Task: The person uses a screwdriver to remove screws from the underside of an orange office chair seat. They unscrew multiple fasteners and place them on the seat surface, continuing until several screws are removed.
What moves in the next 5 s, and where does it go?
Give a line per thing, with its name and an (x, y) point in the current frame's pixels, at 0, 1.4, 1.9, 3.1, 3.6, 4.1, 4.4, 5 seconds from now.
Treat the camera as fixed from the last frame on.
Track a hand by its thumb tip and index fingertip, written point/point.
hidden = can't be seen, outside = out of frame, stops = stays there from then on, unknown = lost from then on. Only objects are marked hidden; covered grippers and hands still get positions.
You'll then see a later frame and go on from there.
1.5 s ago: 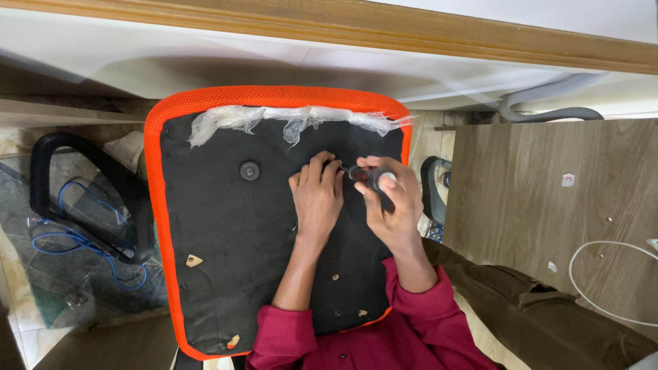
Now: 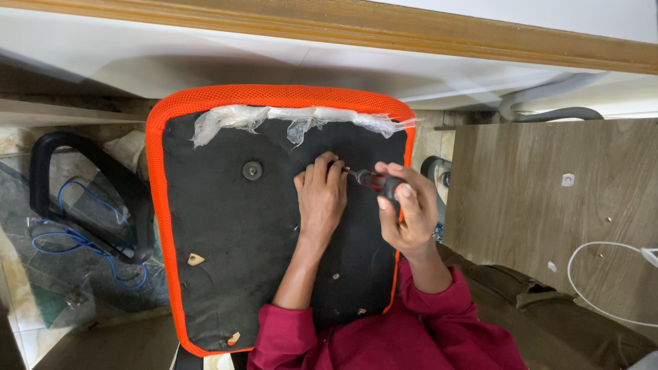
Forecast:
red and black screwdriver: (374, 182) (370, 175) (370, 175) (365, 185) (358, 192) (364, 180) stops
right hand: (380, 194)/(400, 186) (368, 183)/(391, 174) (368, 186)/(394, 172) (365, 195)/(391, 188) (350, 199)/(376, 198) (354, 187)/(382, 180) (365, 180)/(402, 170) (363, 186)/(397, 177)

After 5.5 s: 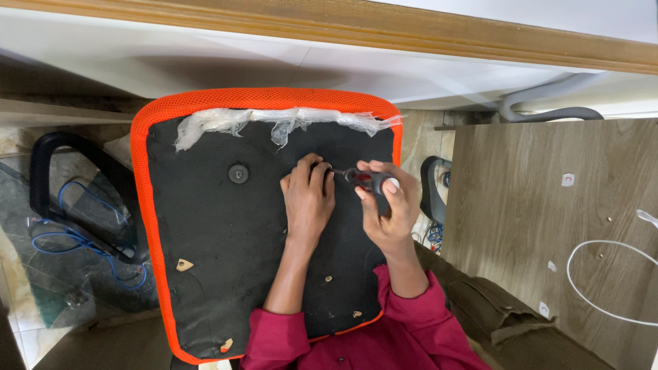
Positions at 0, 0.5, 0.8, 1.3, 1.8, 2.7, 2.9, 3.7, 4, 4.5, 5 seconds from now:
red and black screwdriver: (363, 179) (365, 175) (365, 177) (361, 179) (361, 178) (356, 179) (356, 182) (368, 188) (361, 191) (361, 193) (353, 182)
left hand: (330, 175)/(326, 164) (331, 174)/(327, 164) (331, 175)/(327, 164) (331, 175)/(327, 163) (332, 174)/(327, 164) (333, 175)/(329, 163) (347, 188)/(340, 166) (357, 196)/(344, 169) (351, 193)/(347, 175) (353, 196)/(349, 176) (338, 191)/(339, 172)
right hand: (358, 186)/(386, 178) (364, 187)/(397, 173) (358, 189)/(392, 178) (358, 185)/(387, 180) (357, 189)/(388, 180) (344, 183)/(373, 179) (340, 187)/(373, 186) (406, 176)/(373, 179) (352, 209)/(339, 225) (370, 193)/(349, 208) (339, 182)/(326, 190)

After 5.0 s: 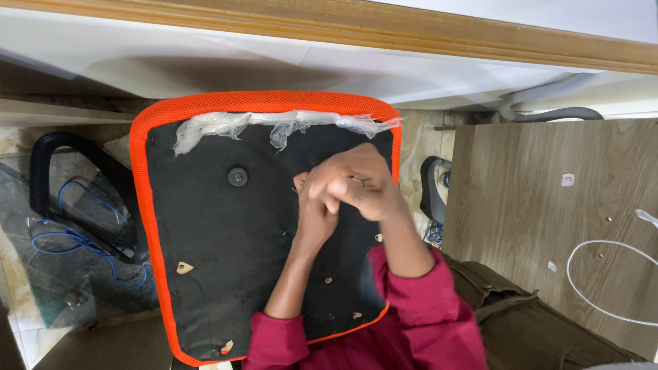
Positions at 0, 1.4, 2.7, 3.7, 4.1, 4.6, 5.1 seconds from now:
red and black screwdriver: (352, 184) (369, 172) (356, 191) (330, 196) (344, 189) (348, 190) (369, 184)
left hand: (338, 192)/(338, 173) (349, 187)/(340, 161) (348, 193)/(342, 173) (339, 192)/(332, 180) (346, 192)/(339, 175) (341, 187)/(341, 167) (352, 186)/(349, 170)
right hand: (338, 184)/(325, 192) (423, 131)/(373, 139) (330, 186)/(310, 180) (291, 209)/(290, 207) (335, 173)/(314, 182) (364, 167)/(336, 170) (421, 168)/(369, 173)

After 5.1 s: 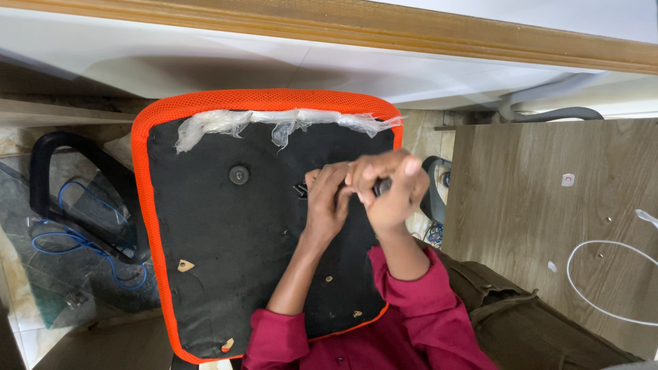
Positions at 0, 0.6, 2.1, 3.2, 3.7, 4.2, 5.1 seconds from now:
red and black screwdriver: (372, 184) (352, 187) (360, 190) (372, 177) (370, 179) (358, 169) (358, 182)
left hand: (353, 186)/(351, 170) (341, 186)/(342, 172) (346, 186)/(345, 169) (353, 184)/(347, 162) (354, 190)/(347, 166) (340, 178)/(338, 162) (333, 175)/(327, 162)
right hand: (424, 168)/(372, 173) (401, 170)/(327, 175) (393, 188)/(351, 184) (405, 149)/(374, 166) (405, 152)/(373, 166) (397, 136)/(357, 151) (343, 188)/(371, 171)

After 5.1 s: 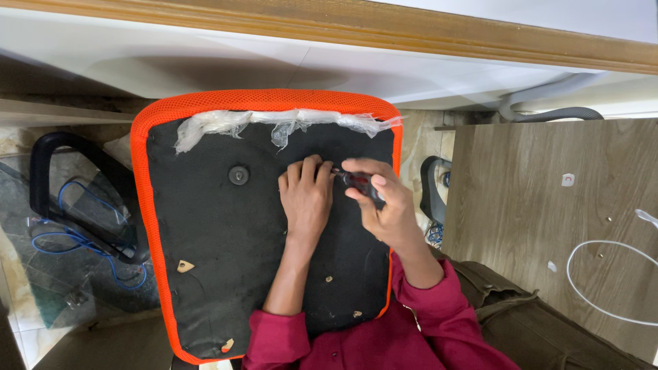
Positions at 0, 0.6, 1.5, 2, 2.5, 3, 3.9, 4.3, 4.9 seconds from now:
red and black screwdriver: (359, 181) (359, 174) (346, 165) (347, 173) (349, 188) (357, 186) (365, 185) (359, 197) (359, 195)
right hand: (344, 188)/(372, 170) (328, 172)/(374, 151) (339, 179)/(347, 152) (343, 185)/(355, 169) (338, 211)/(355, 193) (354, 196)/(376, 186) (362, 201)/(390, 184) (356, 207)/(376, 200) (352, 214)/(372, 201)

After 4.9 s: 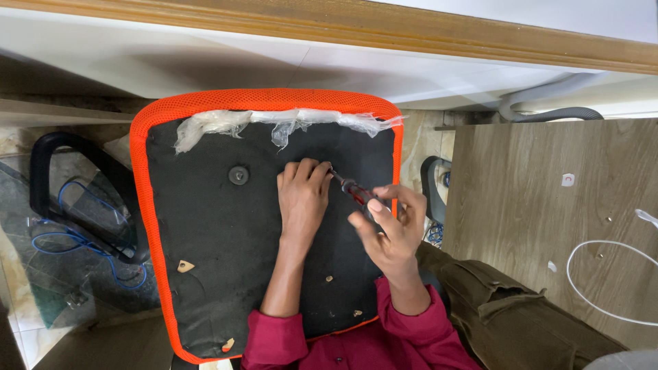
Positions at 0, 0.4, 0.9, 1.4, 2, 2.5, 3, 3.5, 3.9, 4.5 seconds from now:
right hand: (352, 213)/(373, 200) (363, 201)/(385, 190) (342, 219)/(368, 206) (362, 213)/(374, 204) (371, 212)/(389, 200) (376, 205)/(393, 199) (368, 208)/(393, 204) (364, 221)/(393, 212) (372, 210)/(393, 205) (377, 205)/(399, 197)

